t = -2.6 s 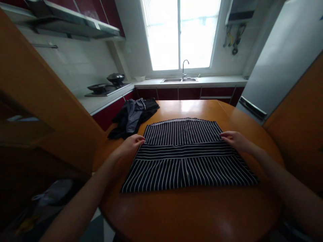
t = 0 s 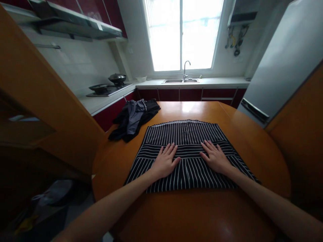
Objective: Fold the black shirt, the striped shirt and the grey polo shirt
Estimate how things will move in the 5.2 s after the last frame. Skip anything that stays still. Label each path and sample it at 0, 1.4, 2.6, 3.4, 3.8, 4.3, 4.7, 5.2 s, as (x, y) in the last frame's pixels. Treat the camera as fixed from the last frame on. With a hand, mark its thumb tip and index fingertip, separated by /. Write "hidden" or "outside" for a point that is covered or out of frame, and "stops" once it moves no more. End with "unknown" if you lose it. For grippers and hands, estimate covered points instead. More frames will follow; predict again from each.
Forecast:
black and white striped shirt: (188, 153) (188, 153) (187, 158) (185, 151) (184, 147) (185, 145) stops
left hand: (180, 158)/(178, 147) (176, 189)/(181, 171) (124, 191)/(138, 186) (140, 132)/(140, 134) (149, 132)/(148, 136) (155, 129)/(152, 127) (185, 143)/(186, 134) (164, 140)/(162, 133)
right hand: (201, 154)/(201, 144) (209, 183)/(204, 165) (265, 187)/(250, 180) (234, 125)/(232, 126) (219, 129)/(219, 129) (213, 124)/(216, 121) (185, 140)/(184, 132) (205, 136)/(207, 130)

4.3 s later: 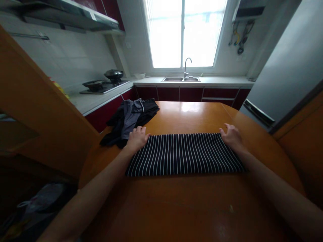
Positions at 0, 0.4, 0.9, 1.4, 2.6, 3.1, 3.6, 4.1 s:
left hand: (152, 134)/(150, 131) (186, 150)/(187, 140) (163, 147)/(160, 138) (177, 143)/(177, 134) (185, 144)/(183, 135) (185, 143)/(183, 135) (163, 138)/(162, 133) (151, 145)/(146, 141)
right hand: (217, 129)/(220, 126) (186, 146)/(184, 137) (208, 142)/(209, 135) (192, 145)/(192, 135) (209, 140)/(211, 134) (228, 136)/(233, 133) (222, 139)/(222, 133) (218, 138)/(216, 132)

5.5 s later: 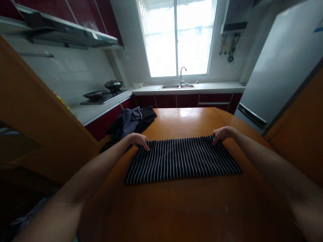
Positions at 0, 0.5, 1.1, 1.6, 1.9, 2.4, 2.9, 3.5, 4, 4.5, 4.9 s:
black and white striped shirt: (182, 158) (182, 158) (180, 125) (184, 146) (185, 151) stops
left hand: (149, 152)/(146, 149) (148, 153)/(146, 149) (147, 119)/(146, 118) (143, 154)/(151, 152) (142, 163)/(150, 160) (161, 145)/(164, 139) (184, 147)/(182, 139) (153, 142)/(146, 137) (195, 145)/(190, 138) stops

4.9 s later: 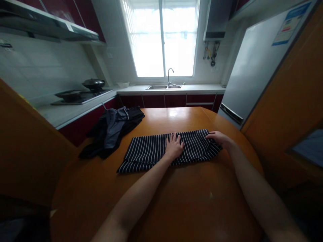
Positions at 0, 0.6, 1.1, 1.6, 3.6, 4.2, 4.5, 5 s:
black and white striped shirt: (172, 149) (168, 149) (160, 149) (153, 154) (167, 150) (176, 149) stops
left hand: (183, 142)/(179, 136) (179, 143)/(176, 135) (155, 119)/(160, 121) (150, 142)/(151, 136) (213, 127)/(209, 125) (184, 133)/(185, 129) (182, 138)/(180, 133) (182, 149)/(179, 142)
right hand: (205, 138)/(205, 137) (196, 125)/(197, 124) (156, 128)/(157, 126) (149, 151)/(146, 139) (210, 125)/(199, 130) (206, 138)/(206, 134) (207, 139)/(208, 136) (207, 140)/(210, 140)

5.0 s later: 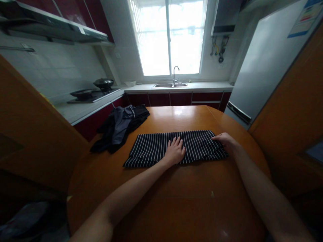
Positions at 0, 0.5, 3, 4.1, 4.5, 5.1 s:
black and white striped shirt: (176, 147) (175, 147) (164, 150) (159, 152) (147, 149) (148, 150)
left hand: (185, 148)/(182, 141) (184, 150)/(179, 140) (177, 142)/(178, 134) (167, 136)/(168, 130) (142, 126)/(140, 122) (143, 145)/(144, 136)
right hand: (211, 140)/(214, 140) (208, 129)/(209, 128) (183, 115)/(183, 116) (173, 115)/(176, 114) (139, 135)/(141, 127) (162, 143)/(159, 139)

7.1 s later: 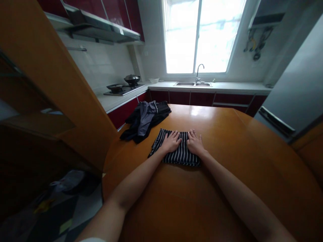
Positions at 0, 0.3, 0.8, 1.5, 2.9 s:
left hand: (180, 140)/(180, 134) (167, 138)/(167, 132) stops
right hand: (188, 141)/(188, 133) (188, 140)/(188, 133) (203, 151)/(203, 144) (180, 138)/(184, 132) (190, 130)/(191, 131)

